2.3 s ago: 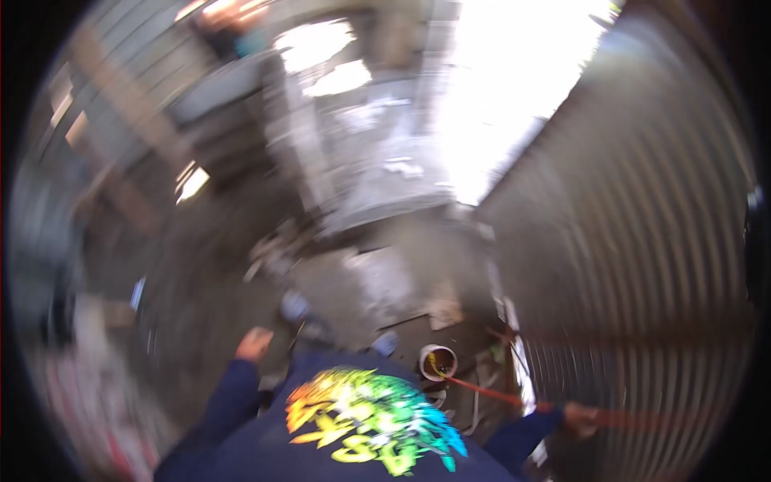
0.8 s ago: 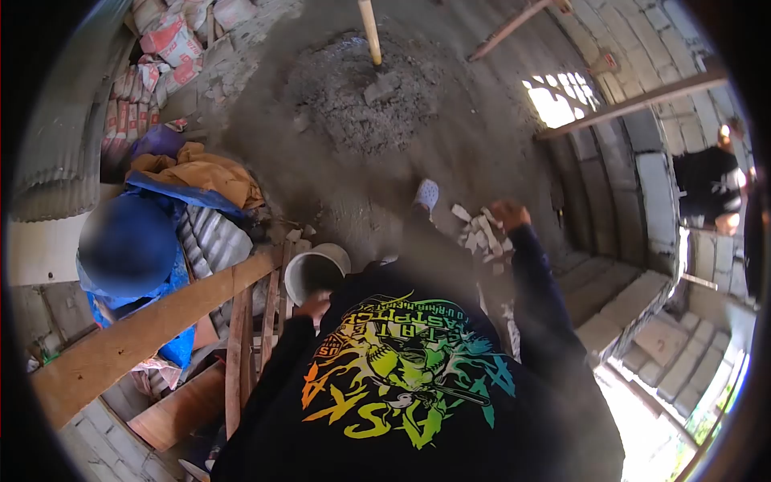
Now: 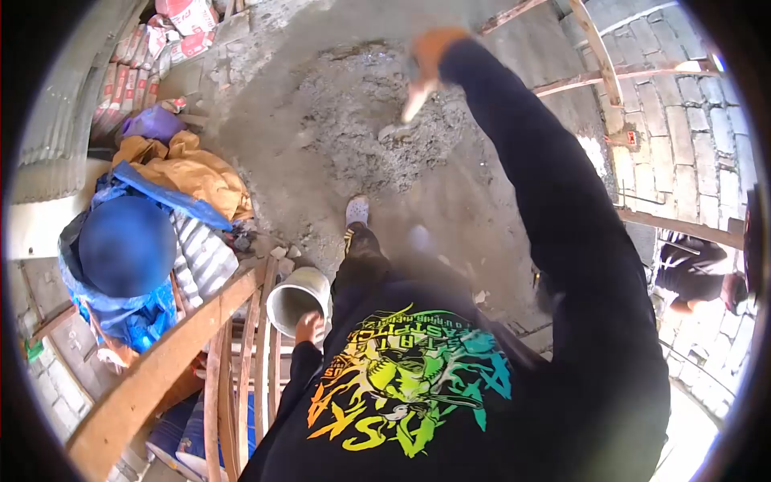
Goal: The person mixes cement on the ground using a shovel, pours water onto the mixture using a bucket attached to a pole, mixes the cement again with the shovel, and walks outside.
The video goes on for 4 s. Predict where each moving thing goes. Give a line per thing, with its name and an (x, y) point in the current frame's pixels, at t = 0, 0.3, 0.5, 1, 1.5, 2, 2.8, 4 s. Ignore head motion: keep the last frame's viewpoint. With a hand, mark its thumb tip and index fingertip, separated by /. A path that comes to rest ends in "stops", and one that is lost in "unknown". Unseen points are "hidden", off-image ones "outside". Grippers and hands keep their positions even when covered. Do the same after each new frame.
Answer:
shovel with wooden shaft and D-grip: (416, 101) (406, 110) (420, 99) (426, 167) (488, 223) (516, 277) (489, 181) (504, 198)
left hand: (320, 316)/(318, 313) (279, 269)/(281, 271) (271, 199)/(275, 199) (373, 211)/(368, 213) (496, 169)/(494, 173) (528, 245)/(524, 247) (483, 138)/(478, 142) (499, 160)/(498, 163)
right hand: (418, 90)/(422, 65) (442, 119)/(451, 99) (475, 81)/(481, 62) (449, 221)/(469, 221) (570, 323)/(561, 325) (556, 345)/(547, 346) (573, 230)/(575, 239) (578, 252)/(573, 257)

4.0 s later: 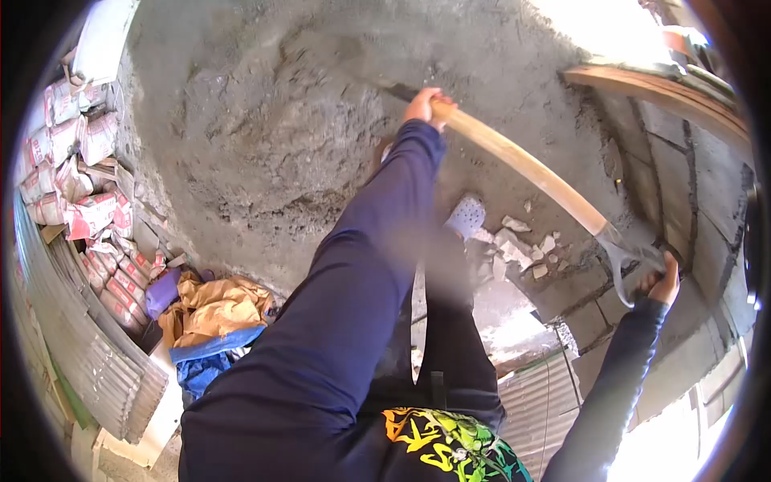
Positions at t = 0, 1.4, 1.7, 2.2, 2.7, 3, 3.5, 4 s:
shovel with wooden shaft and D-grip: (496, 145) (535, 285) (558, 273) (494, 227) (462, 324) (531, 228) (367, 90) (198, 478)
left hand: (435, 89)/(436, 96) (539, 227)/(531, 238) (556, 226)/(550, 230) (413, 151)/(407, 162) (396, 230)/(394, 247) (513, 158)/(504, 164) (294, 72)/(297, 82) (277, 348)/(282, 342)
right hand: (672, 259)/(661, 272) (577, 423)/(562, 430) (626, 406)/(613, 406) (667, 318)/(657, 327) (575, 410)/(573, 409) (614, 375)/(598, 388) unknown

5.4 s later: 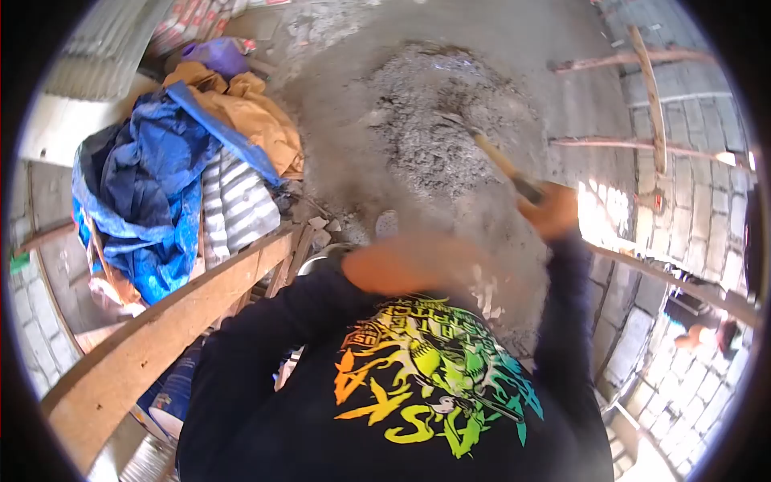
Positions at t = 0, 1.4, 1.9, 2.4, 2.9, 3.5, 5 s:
shovel with wooden shaft and D-grip: (494, 155) (585, 214) (493, 181) (522, 197) (483, 201) (491, 166) (511, 199)
left hand: (451, 274)/(472, 257) (316, 232)/(317, 229) (326, 212)/(326, 205) (314, 234)/(313, 230) (330, 215)/(330, 209) (319, 207)/(319, 203) (323, 235)/(321, 231)
right hand: (517, 206)/(528, 206) (640, 275)/(644, 266) (486, 212)/(493, 211) (518, 251)/(524, 247) (472, 266)/(486, 260) (487, 188)/(497, 194) (511, 239)/(522, 243)

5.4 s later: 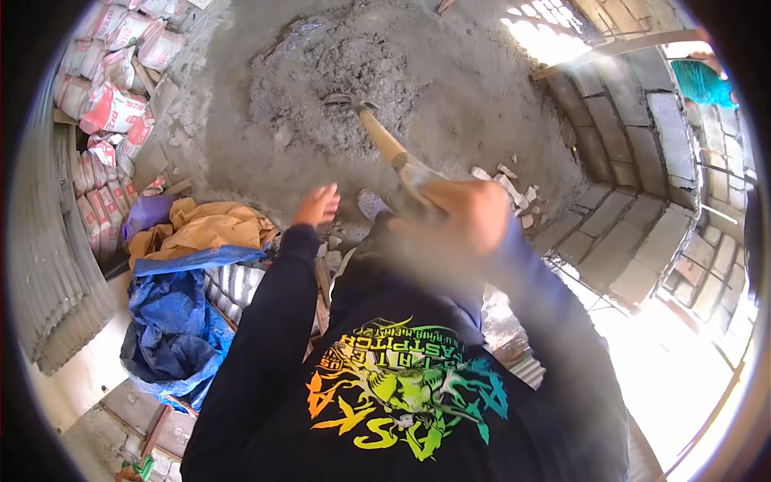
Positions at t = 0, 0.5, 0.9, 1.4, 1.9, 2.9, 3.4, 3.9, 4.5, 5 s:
shovel with wooden shaft and D-grip: (381, 136) (465, 189) (475, 250) (422, 223) (416, 183) (402, 189) (404, 204) (424, 194) (483, 237) (432, 206)
left hand: (332, 185)/(334, 189) (428, 150)/(430, 161) (465, 223)/(462, 232) (407, 193)/(402, 199) (412, 149)/(406, 153) (381, 166)/(380, 170) (380, 170)/(376, 174) (410, 147)/(406, 153) (473, 201)/(470, 205) (419, 163)/(414, 167)
right hand: (415, 229)/(447, 216) (578, 264)/(569, 273) (567, 309)/(560, 321) (504, 281)/(499, 289) (464, 256)/(460, 273) (493, 242)/(490, 245) (494, 256)/(488, 263) (493, 259)/(490, 267) (552, 317)/(540, 318) (511, 279)/(502, 284)

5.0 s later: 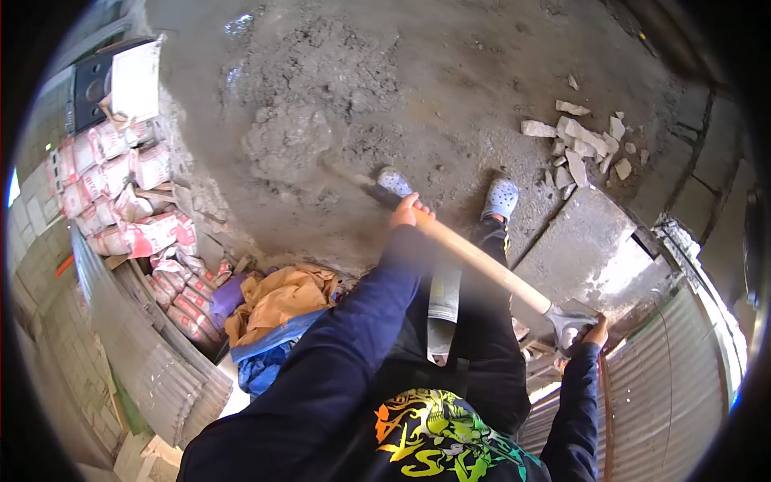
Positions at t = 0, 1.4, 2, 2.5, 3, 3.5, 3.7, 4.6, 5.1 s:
shovel with wooden shaft and D-grip: (460, 247) (450, 234) (420, 218) (539, 269) (464, 207) (234, 271) (125, 346) (183, 351) (148, 371)
left hand: (416, 193)/(413, 201) (407, 193)/(404, 200) (358, 164)/(355, 174) (524, 209)/(518, 219) (419, 149)/(415, 157) (249, 150)/(285, 146) (290, 301)/(302, 288) (242, 347)/(248, 343) (199, 429)/(197, 421)
right hand: (603, 310)/(591, 318) (597, 293)/(590, 298) (537, 279)/(547, 288) (624, 396)/(611, 403) (608, 312)/(598, 321) unknown

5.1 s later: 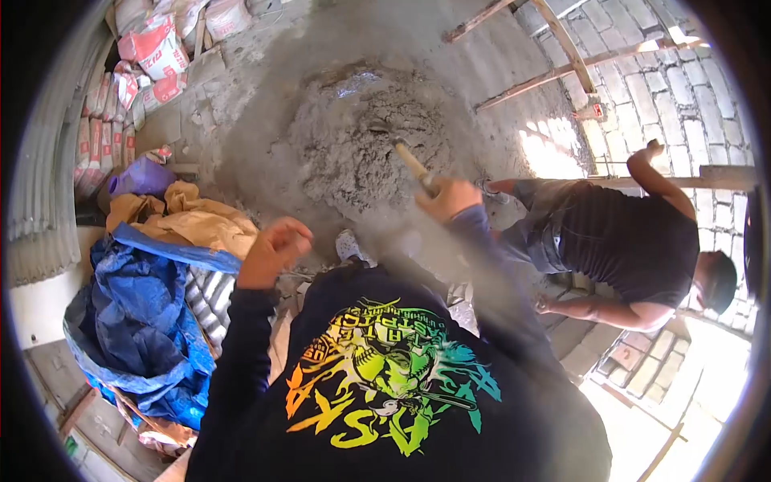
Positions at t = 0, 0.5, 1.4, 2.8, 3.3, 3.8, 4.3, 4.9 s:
shovel with wooden shaft and D-grip: (411, 163) (454, 172) (513, 169) (437, 104) (422, 86) (374, 69) (368, 78) (400, 60)
left hand: (300, 247)/(301, 238) outside (275, 290)/(274, 293) (297, 279)/(295, 278) (354, 336)/(354, 337) (288, 285)/(289, 286) (181, 245)/(186, 246) (219, 272)/(221, 275)
right hand: (423, 197)/(439, 200) (495, 242)/(511, 235) (576, 195)/(575, 182) (449, 93)/(456, 81) (413, 56)/(422, 39) (390, 30)/(415, 23) (413, 51)/(432, 55) (427, 27)/(448, 34)

